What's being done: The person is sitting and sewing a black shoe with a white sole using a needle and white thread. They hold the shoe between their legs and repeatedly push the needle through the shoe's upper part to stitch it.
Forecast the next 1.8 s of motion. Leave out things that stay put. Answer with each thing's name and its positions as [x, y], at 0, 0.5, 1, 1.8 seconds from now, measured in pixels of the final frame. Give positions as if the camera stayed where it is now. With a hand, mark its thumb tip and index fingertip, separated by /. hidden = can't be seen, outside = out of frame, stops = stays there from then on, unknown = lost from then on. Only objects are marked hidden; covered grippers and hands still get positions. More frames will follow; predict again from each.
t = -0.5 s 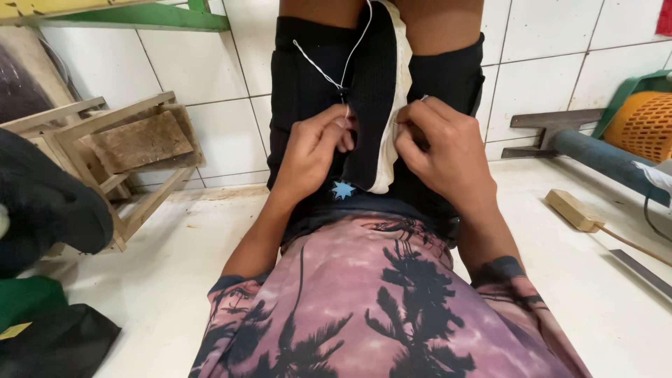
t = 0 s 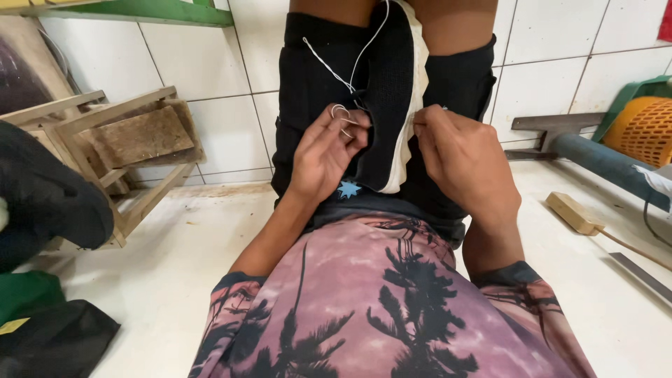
left hand: [339, 123]/[347, 121] [366, 113]/[369, 115] [380, 126]/[387, 124] [377, 136]/[387, 136]

